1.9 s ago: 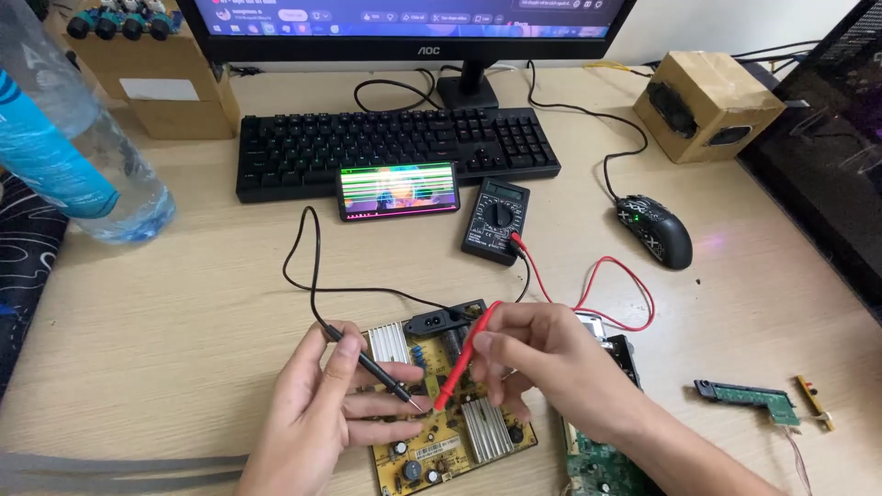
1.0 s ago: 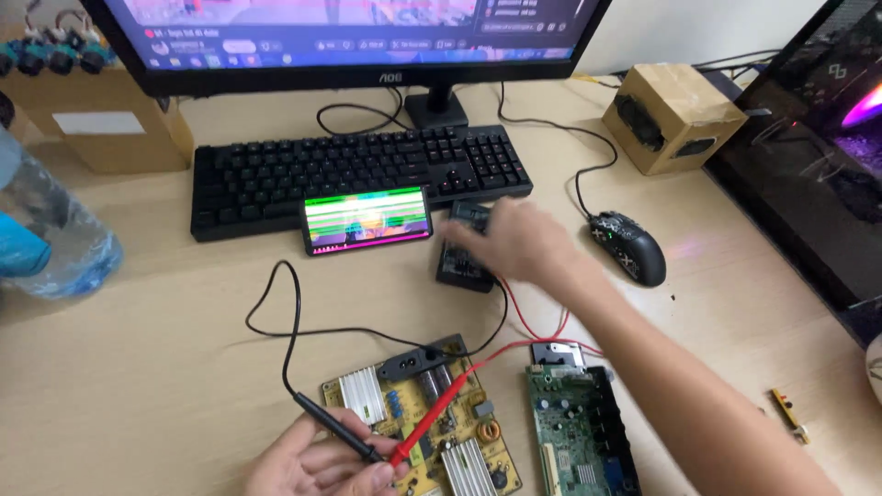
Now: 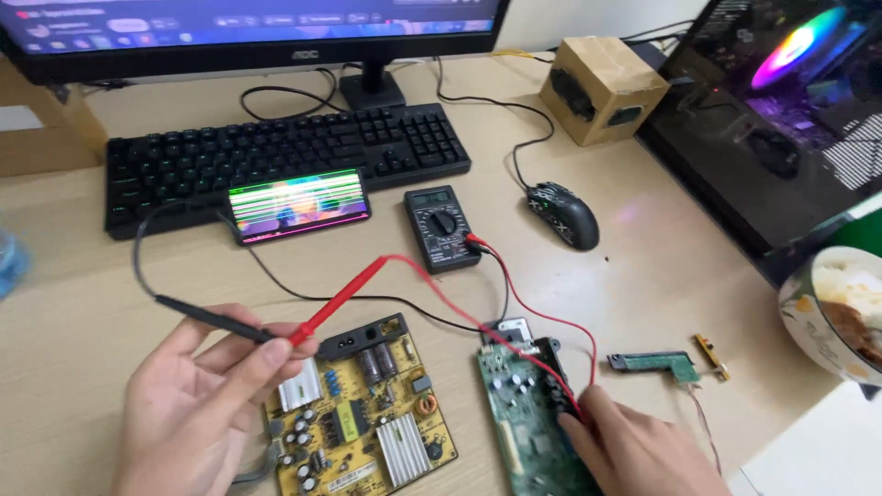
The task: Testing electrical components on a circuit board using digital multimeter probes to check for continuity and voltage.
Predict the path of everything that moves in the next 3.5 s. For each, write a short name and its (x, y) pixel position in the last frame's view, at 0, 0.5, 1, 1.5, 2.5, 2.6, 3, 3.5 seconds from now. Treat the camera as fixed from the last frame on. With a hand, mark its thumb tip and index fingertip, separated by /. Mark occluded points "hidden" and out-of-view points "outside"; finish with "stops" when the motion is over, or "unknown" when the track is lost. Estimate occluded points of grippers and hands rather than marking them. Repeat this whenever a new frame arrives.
black multimeter probe: (218, 321) (93, 314) (113, 412) (226, 429) outside outside outside (51, 322)
red multimeter probe: (338, 300) (191, 244) (268, 349) (383, 394) (129, 373) (129, 373) (129, 373) hidden
black digital multimeter: (441, 229) (441, 229) (441, 229) (438, 221) (538, 167) (523, 163) (514, 169) (603, 192)
green main circuit board: (535, 413) (642, 404) (668, 249) stops
narrow green board with black strip: (653, 362) (671, 346) (702, 320) (738, 290) (738, 290) (738, 290) (738, 290) hidden
left hand: (280, 355)/(265, 321) (137, 318)/(105, 292) (209, 421)/(179, 411) (321, 451)/(298, 427) unknown
right hand: (560, 422)/(591, 429) (693, 424)/(688, 406) (707, 257)/(713, 237) (445, 209)/(472, 221) (565, 146)/(565, 155) (555, 145)/(546, 144) (557, 153)/(534, 145) (628, 170)/(602, 174)

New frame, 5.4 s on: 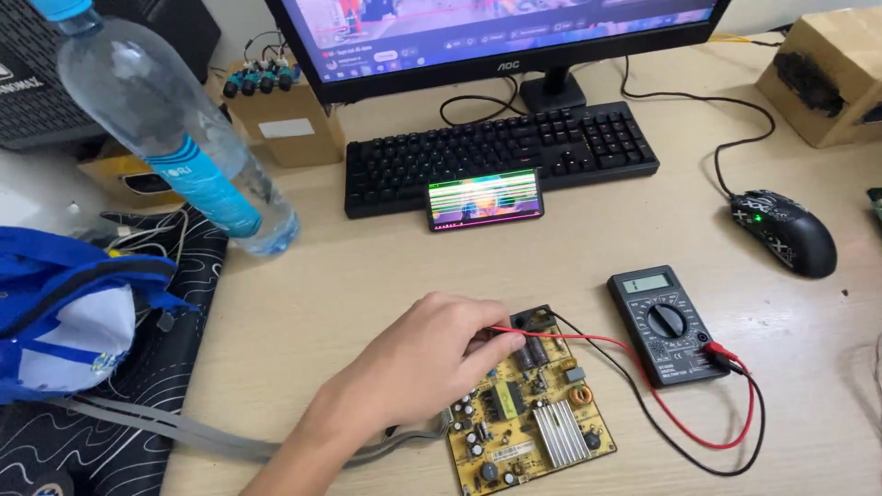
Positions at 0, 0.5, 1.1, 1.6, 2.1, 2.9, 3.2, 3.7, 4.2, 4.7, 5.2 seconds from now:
black multimeter probe: hidden hidden hidden hidden (539, 324) (463, 314) (466, 327) (482, 329) stops
red multimeter probe: hidden hidden hidden hidden (561, 346) (632, 356) (624, 347) (594, 396) (587, 397) (587, 397) (596, 395)
left hand: (518, 339)/(491, 367) (513, 338)/(490, 365) (575, 358)/(569, 371) (498, 356)/(492, 398) (549, 371)/(555, 309) (488, 335)/(496, 351) (485, 366)/(493, 351) (490, 367)/(496, 360) (486, 366)/(492, 362) stops

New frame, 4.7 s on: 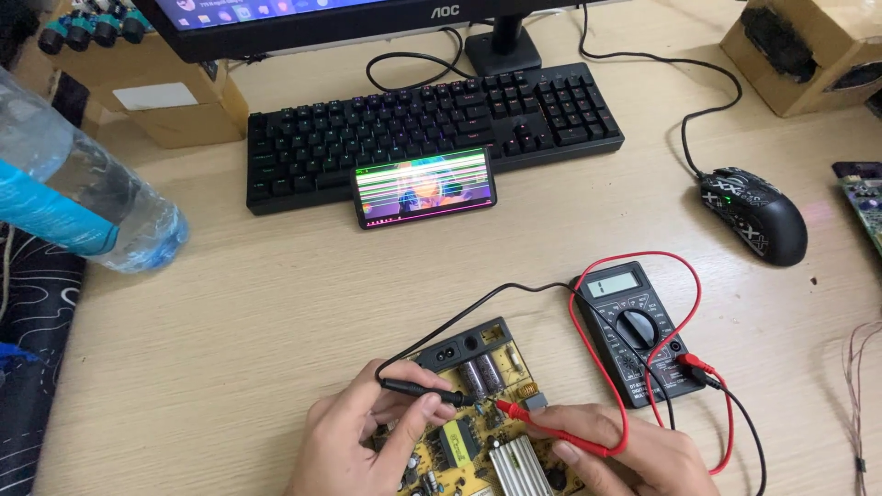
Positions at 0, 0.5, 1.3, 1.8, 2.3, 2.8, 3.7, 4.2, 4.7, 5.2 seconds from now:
black multimeter probe: (422, 391) (422, 392) (435, 404) (454, 440) (457, 439) (393, 402) (374, 430) (399, 436) stops
red multimeter probe: (551, 428) (562, 428) (575, 424) (590, 434) (587, 433) (634, 404) (577, 399) (549, 415) (529, 433) (526, 434)
left hand: (430, 395)/(439, 389) (430, 399)/(434, 389) (440, 411)/(447, 401) (463, 447)/(469, 437) (463, 447)/(468, 434) (400, 405)/(403, 396) (386, 439)/(391, 424) (416, 442)/(421, 429) (413, 437)/(412, 423) (413, 440)/(408, 418)
right hand: (552, 450)/(534, 419) (564, 446)/(544, 420) (580, 433)/(555, 420) (595, 430)/(574, 441) (590, 429)/(573, 442) (627, 470)/(617, 434) (575, 391)/(558, 389) (549, 425)/(527, 408) (525, 448)/(501, 419) (522, 446)/(499, 421)

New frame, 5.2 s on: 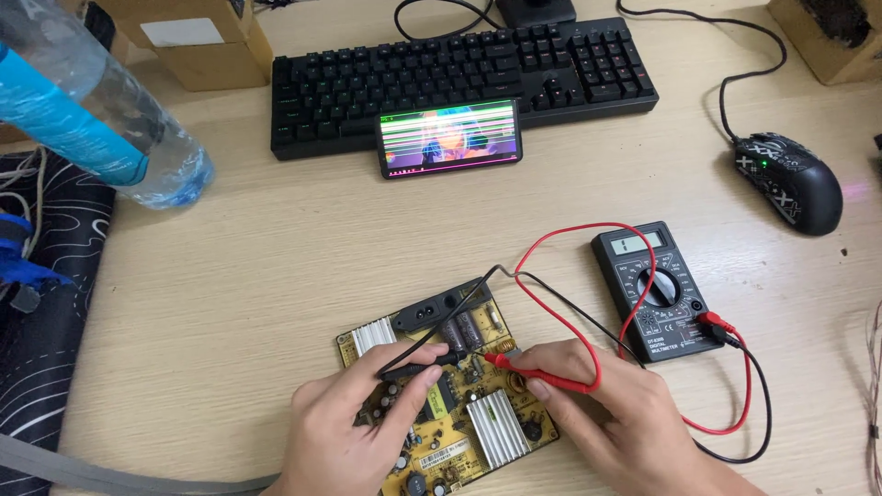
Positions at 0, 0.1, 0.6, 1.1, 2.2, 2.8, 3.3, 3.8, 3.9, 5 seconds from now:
black multimeter probe: (420, 365) (421, 365) (420, 366) (420, 366) (420, 365) (421, 364) (421, 365) (395, 364) (378, 359) (180, 321)
red multimeter probe: (540, 375) (541, 374) (551, 370) (551, 370) (520, 390) (520, 390) (520, 391) (554, 403) (557, 407) (505, 296)
yellow power board with green underside: (448, 391) (448, 391) (448, 391) (448, 391) (448, 391) (448, 391) (448, 391) (448, 391) (448, 391) (429, 404)
left hand: (431, 372)/(427, 351) (430, 374)/(426, 350) (431, 373)/(425, 353) (431, 373)/(427, 352) (430, 372)/(428, 351) (431, 372)/(425, 349) (430, 372)/(426, 349) (417, 371)/(407, 347) (399, 371)/(391, 343) (220, 323)/(206, 300)
right hand: (536, 385)/(514, 362) (536, 385)/(512, 362) (545, 381)/(525, 357) (543, 383)/(525, 357) (523, 410)/(501, 375) (523, 408)/(498, 374) (522, 409)/(497, 376) (566, 446)/(515, 423) (565, 477)/(519, 439) (479, 313)/(472, 308)

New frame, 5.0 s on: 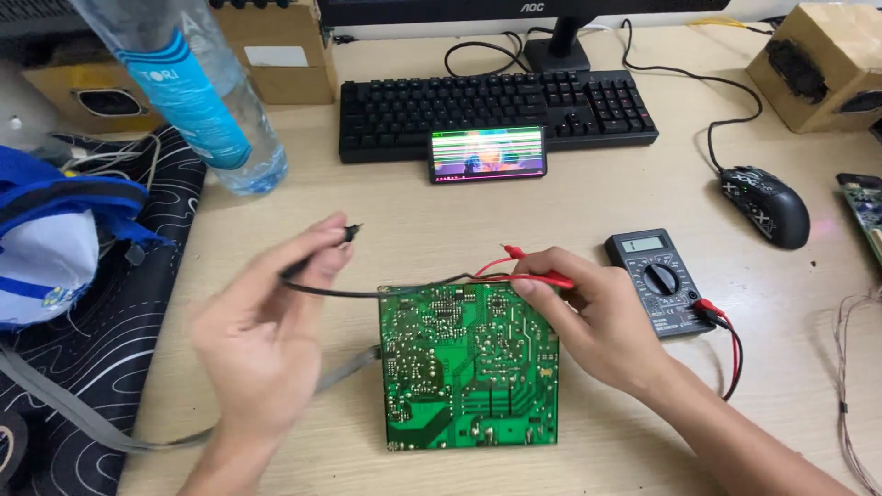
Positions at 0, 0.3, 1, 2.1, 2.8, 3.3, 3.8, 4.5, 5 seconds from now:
black multimeter probe: (317, 252) (361, 256) (404, 273) (457, 363) (456, 360) (459, 360) (471, 362) (469, 364) (468, 369)
red multimeter probe: (542, 271) (594, 246) (678, 350) (575, 376) (572, 375) (575, 378) (579, 369) (579, 373) (574, 348)
yellow power board with green underside: (469, 366) (486, 359) stops
left hand: (342, 258)/(338, 237) (392, 263)/(391, 234) (412, 274)/(417, 267) (478, 379)/(465, 363) (475, 375)/(463, 361) (483, 373)/(466, 362) (489, 372)/(478, 359) (489, 372)/(474, 369) (489, 375)/(474, 374)
right hand: (521, 283)/(512, 282) (588, 271)/(581, 248) (679, 362)/(675, 369) (553, 392)/(541, 386) (549, 387)/(544, 395) (553, 392)/(545, 386) (559, 379)/(550, 384) (557, 381)/(551, 389) (554, 356)/(536, 355)

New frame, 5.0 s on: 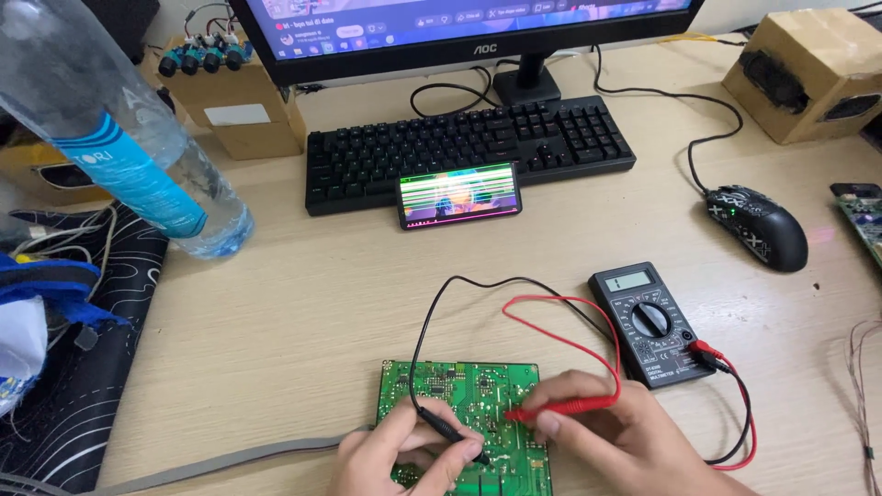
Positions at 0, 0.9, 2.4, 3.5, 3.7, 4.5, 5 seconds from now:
black multimeter probe: (451, 434) (453, 431) (445, 420) (449, 426) (449, 427) (446, 425) (379, 370)
red multimeter probe: (562, 406) (553, 392) (576, 404) (581, 411) (582, 411) (579, 414) (585, 407)
left hand: (474, 440)/(457, 439) (479, 439)/(462, 434) (447, 433)/(464, 424) (474, 433)/(459, 427) (475, 435)/(459, 429) (473, 431)/(460, 427) (402, 375)/(386, 371)
right hand: (540, 418)/(522, 415) (536, 401)/(512, 391) (555, 411)/(547, 414) (563, 418)/(553, 425) (563, 417)/(555, 426) (553, 421)/(555, 433) (564, 409)/(552, 428)

